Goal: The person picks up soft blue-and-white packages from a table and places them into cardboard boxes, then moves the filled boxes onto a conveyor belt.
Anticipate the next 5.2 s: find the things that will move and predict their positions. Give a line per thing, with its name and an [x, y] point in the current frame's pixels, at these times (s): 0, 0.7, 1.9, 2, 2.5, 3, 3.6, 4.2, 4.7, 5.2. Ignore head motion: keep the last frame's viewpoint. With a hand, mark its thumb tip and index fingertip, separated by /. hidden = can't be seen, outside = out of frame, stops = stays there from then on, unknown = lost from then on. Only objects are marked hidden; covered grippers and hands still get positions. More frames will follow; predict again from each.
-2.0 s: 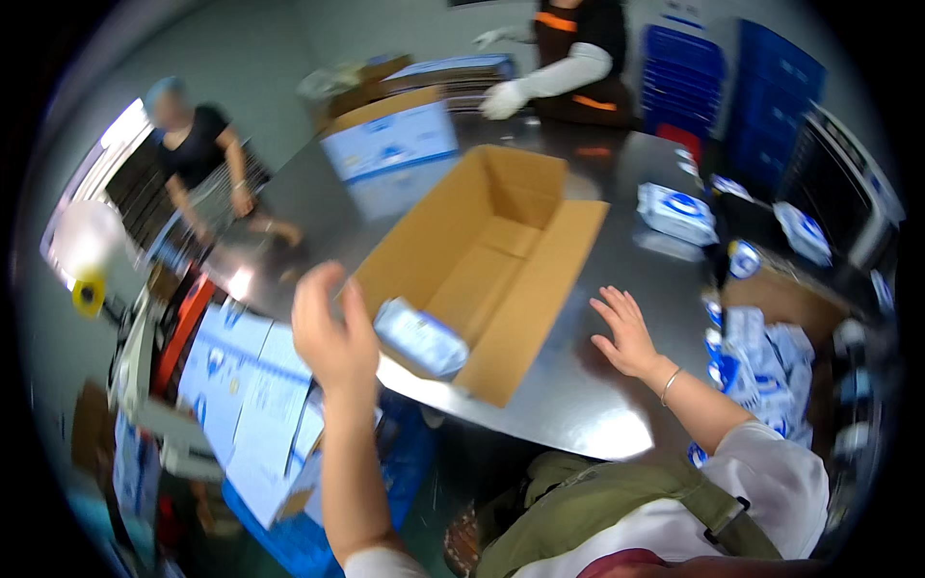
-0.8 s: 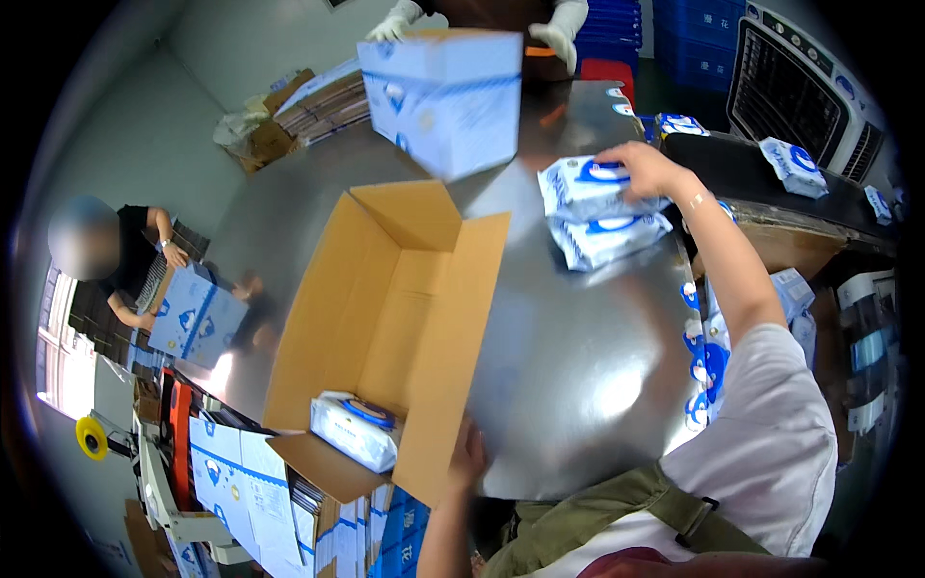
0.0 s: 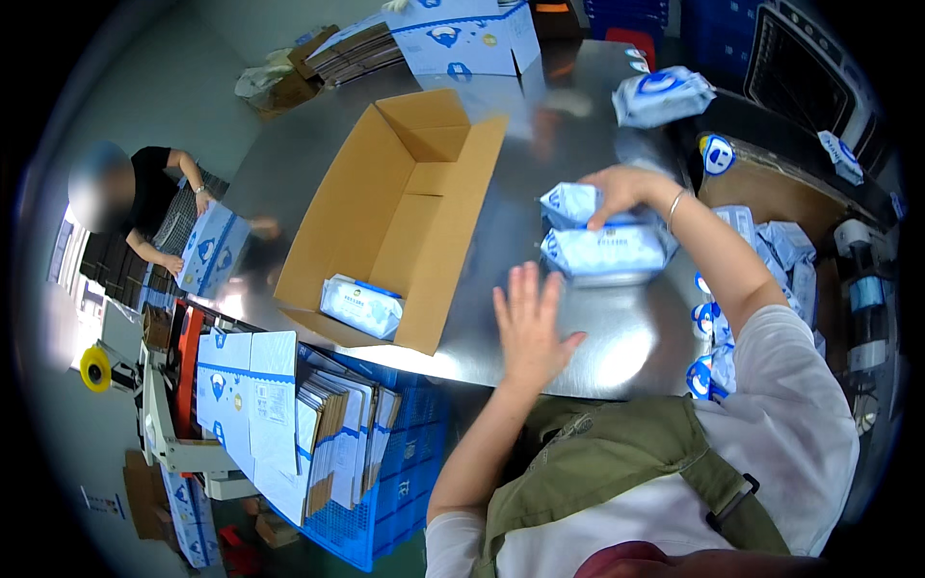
blue printed cardboard box: [390, 224] [390, 224] [390, 224] [390, 224] [390, 224] [390, 224] [393, 261] [341, 301] [170, 268] [170, 268]
blue printed cardboard box: [249, 397] [249, 397] [249, 397] [249, 397] [249, 397] [249, 397] [249, 397] [249, 397] [255, 388] [197, 349]
blue printed wipes pack: [607, 250] [580, 345] [563, 370] [570, 368] [556, 373] [399, 166] [406, 240] [406, 240] hidden hidden
blue printed wipes pack: [581, 205] [595, 269] [576, 277] [586, 275] [564, 338] [449, 159] [408, 258] [408, 258] hidden hidden
blue printed wipes pack: [662, 97] [662, 97] [605, 229] [621, 219] [584, 273] [518, 141] [411, 273] [411, 273] hidden hidden
blue printed wipes pack: [840, 156] [840, 156] [605, 193] [608, 165] [596, 232] [574, 236] [407, 298] [407, 298] hidden hidden
left hand: [571, 330]/[547, 273] [609, 366]/[579, 284] [614, 338]/[597, 291] [600, 344]/[577, 292] [557, 374]/[545, 363] [363, 218]/[283, 214] [455, 330]/[435, 295] [280, 361]/[255, 355] [285, 429]/[282, 453] [234, 382]/[228, 384]
right hand: [596, 233]/[576, 188] [612, 195]/[605, 152] [633, 249]/[612, 185] [631, 218]/[615, 162] [615, 225]/[588, 211] [541, 120]/[528, 101] [521, 168]/[513, 157] [570, 276]/[561, 243] [438, 304]/[418, 287] [478, 244]/[466, 239]

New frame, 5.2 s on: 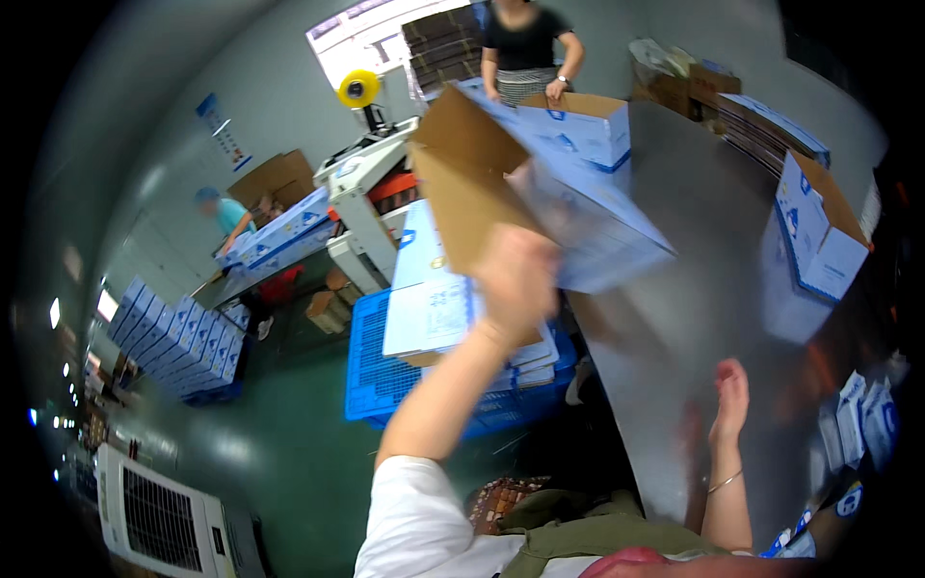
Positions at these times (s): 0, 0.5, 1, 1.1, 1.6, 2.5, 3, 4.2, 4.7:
blue printed cardboard box: [535, 195] [739, 358] [711, 379] [719, 365] [712, 372] [722, 366] [686, 305] [666, 301] [702, 323]
blue printed wipes pack: hidden hidden hidden hidden hidden hidden hidden [876, 409] [865, 386]
left hand: [545, 254]/[546, 251] [583, 355]/[559, 324] [645, 366]/[651, 316] [668, 330]/[663, 272] [582, 352]/[576, 340] [661, 307]/[653, 274] [598, 266]/[585, 257] [591, 266]/[584, 255] [628, 264]/[612, 258]
right hand: [729, 378]/[725, 364] [799, 403]/[809, 414] [782, 394]/[793, 393] [844, 327]/[856, 301] [772, 481]/[792, 411] [729, 451]/[714, 434] [694, 402]/[718, 355] [850, 423]/[867, 392] [817, 437]/[855, 409]

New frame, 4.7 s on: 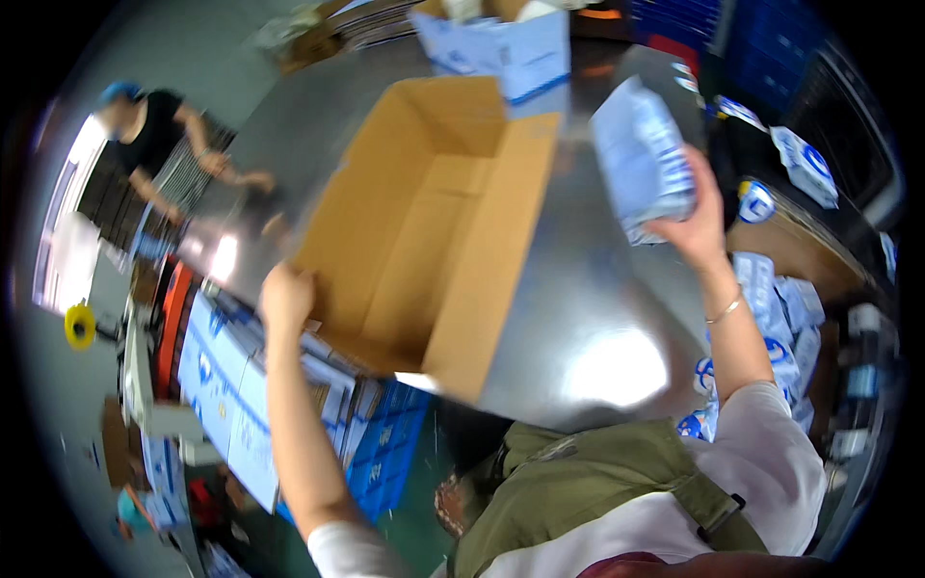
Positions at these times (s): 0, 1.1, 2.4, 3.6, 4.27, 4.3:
blue printed cardboard box: [426, 231] [369, 239] stops
blue printed wipes pack: [643, 159] [315, 318] stops
blue printed wipes pack: [804, 166] [804, 166] [632, 271] [552, 386] [530, 377] [531, 375]
blue printed wipes pack: [887, 254] [887, 254] [647, 223] [571, 326] [545, 319] [545, 317]
blue printed wipes pack: hidden hidden [888, 231] [888, 231] [752, 117] [743, 110]
left hand: [308, 270]/[297, 276] [510, 324]/[508, 299] [512, 326]/[495, 296] [550, 337]/[527, 265] [555, 326]/[526, 285] [555, 327]/[526, 286]
right hand: [645, 218]/[668, 153] [575, 339]/[578, 300] [656, 311]/[646, 244] [590, 307]/[589, 261] [757, 156]/[745, 105] [749, 147]/[737, 99]

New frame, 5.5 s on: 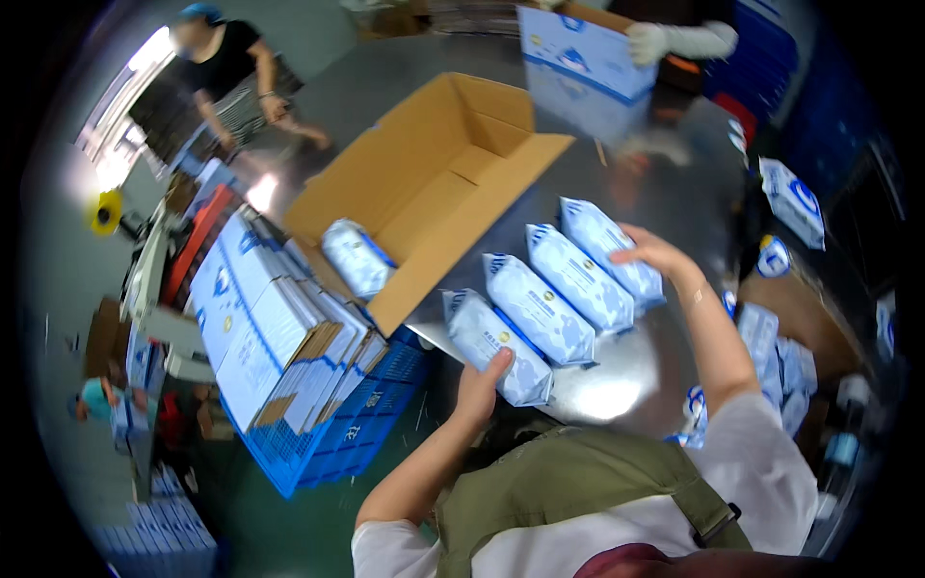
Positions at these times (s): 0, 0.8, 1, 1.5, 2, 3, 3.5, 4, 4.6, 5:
blue printed cardboard box: [419, 195] [419, 195] [422, 192] [454, 274] [306, 197] [223, 179] [165, 169] stops
blue printed cardboard box: [249, 318] [249, 318] [249, 318] [249, 318] [250, 316] [364, 189] [502, 249] [488, 236] [534, 182] [490, 251]
blue printed wipes pack: [496, 347] [386, 211] [386, 216] [386, 216] hidden hidden hidden hidden hidden hidden
blue printed wipes pack: [539, 309] [417, 171] [414, 187] [414, 187] hidden hidden hidden hidden hidden hidden
blue printed wipes pack: [580, 277] [464, 133] [458, 162] [458, 162] hidden hidden hidden hidden hidden hidden
blue printed wipes pack: [613, 253] [496, 100] [485, 140] [485, 140] hidden hidden hidden hidden hidden hidden
left hand: [505, 352]/[503, 345] [403, 210]/[366, 210] [465, 267]/[424, 228] [419, 256]/[406, 226] [253, 381]/[242, 402] [442, 397]/[434, 396] [370, 281]/[350, 199] [407, 252]/[357, 208] [535, 307]/[521, 269] [526, 311]/[519, 284]
right hand: [611, 261]/[599, 231] [507, 102]/[510, 82] [515, 168]/[518, 146] [635, 346]/[667, 293] [412, 223]/[438, 168] [600, 146]/[565, 139] [595, 278]/[598, 266] [582, 192]/[572, 127] [685, 270]/[669, 227] [542, 273]/[541, 262]

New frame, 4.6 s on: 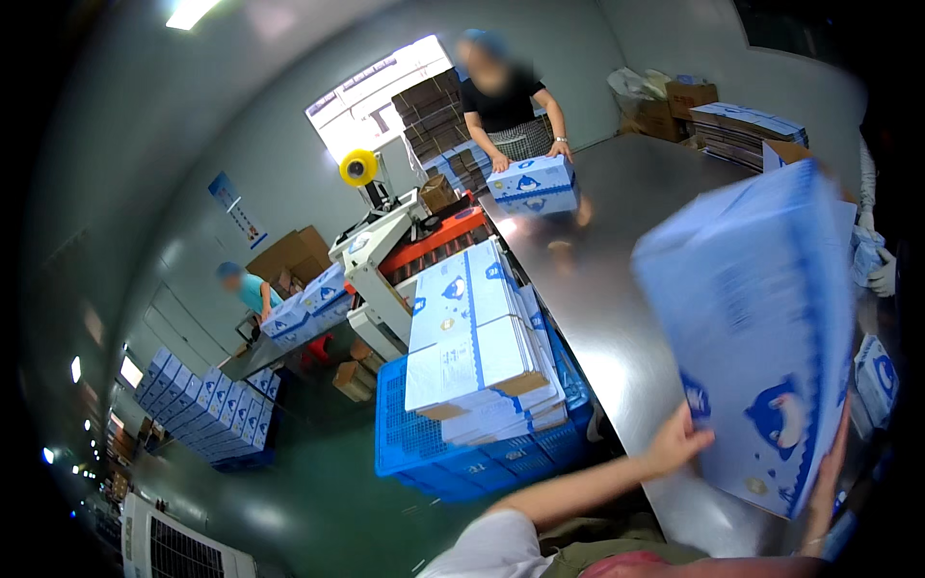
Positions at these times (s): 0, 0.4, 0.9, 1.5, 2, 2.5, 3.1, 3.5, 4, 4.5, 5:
blue printed cardboard box: [752, 332] [703, 377] [698, 362] [683, 343] [683, 337] [695, 320] [676, 317] [672, 319] [678, 341] [673, 314] [685, 308]
blue printed wipes pack: hidden hidden hidden hidden hidden hidden [881, 382] [809, 433] [751, 276] [622, 338] [622, 338]
left hand: [710, 438]/[714, 403] [706, 435]/[712, 412] [618, 318]/[608, 321] [639, 302]/[632, 291] [635, 303]/[630, 294] [607, 304]/[601, 313] [590, 296]/[582, 296] [597, 293]/[584, 291] [622, 281]/[614, 281] [575, 282]/[570, 275] [646, 433]/[647, 434]
right hand: [824, 450]/[830, 408] [735, 409]/[738, 399] [717, 454]/[728, 414] [727, 377]/[744, 346] [728, 401]/[743, 379] [716, 414]/[720, 393] [830, 388]/[849, 339] [795, 456]/[811, 416] [778, 295]/[766, 287] [793, 392]/[803, 347] [892, 386]/[901, 333]

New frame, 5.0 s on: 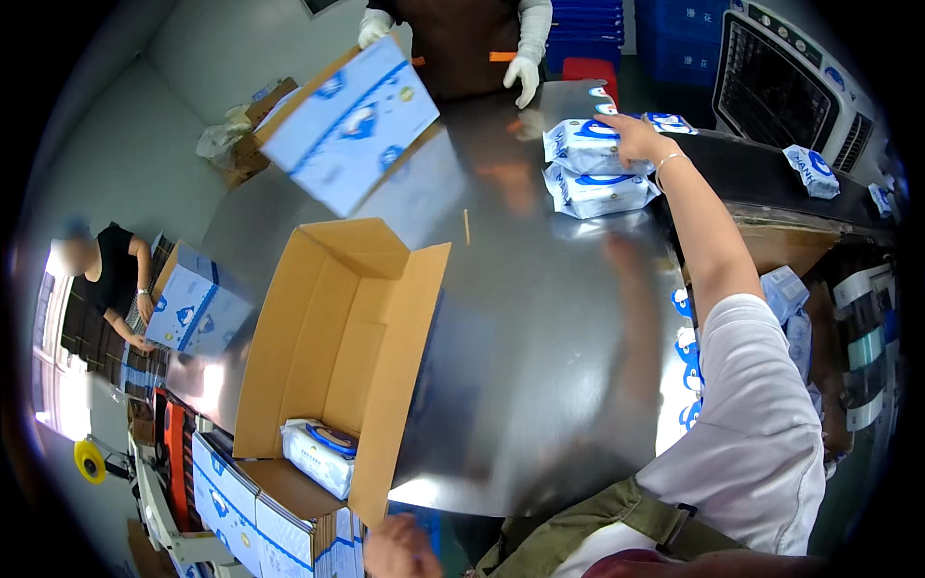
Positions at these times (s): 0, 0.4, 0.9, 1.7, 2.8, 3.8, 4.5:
blue printed cardboard box: [335, 368] [335, 368] [335, 368] [335, 368] [335, 368] [335, 368] [356, 368]
blue printed wipes pack: [600, 192] [581, 356] [552, 357] [520, 488] [525, 501] [460, 473] [328, 410]
blue printed wipes pack: [593, 146] [565, 305] [545, 374] [567, 452] [541, 451] [511, 440] [345, 376]
blue printed wipes pack: [811, 171] [811, 171] [811, 171] [811, 171] [604, 355] [567, 340] [376, 317]
blue printed wipes pack: [880, 201] [880, 201] [880, 201] [880, 201] [619, 308] [626, 306] [395, 284]
left hand: [415, 529]/[416, 530] [502, 515]/[496, 504] [525, 473]/[501, 443] [566, 454]/[524, 397] [572, 459]/[552, 421] [485, 521]/[407, 476] [425, 474]/[370, 430]
right hand: [629, 166]/[597, 119] [628, 297]/[582, 259] [548, 358]/[530, 296] [649, 227]/[650, 197] [641, 353]/[607, 304] [667, 258]/[630, 200] [453, 309]/[441, 280]

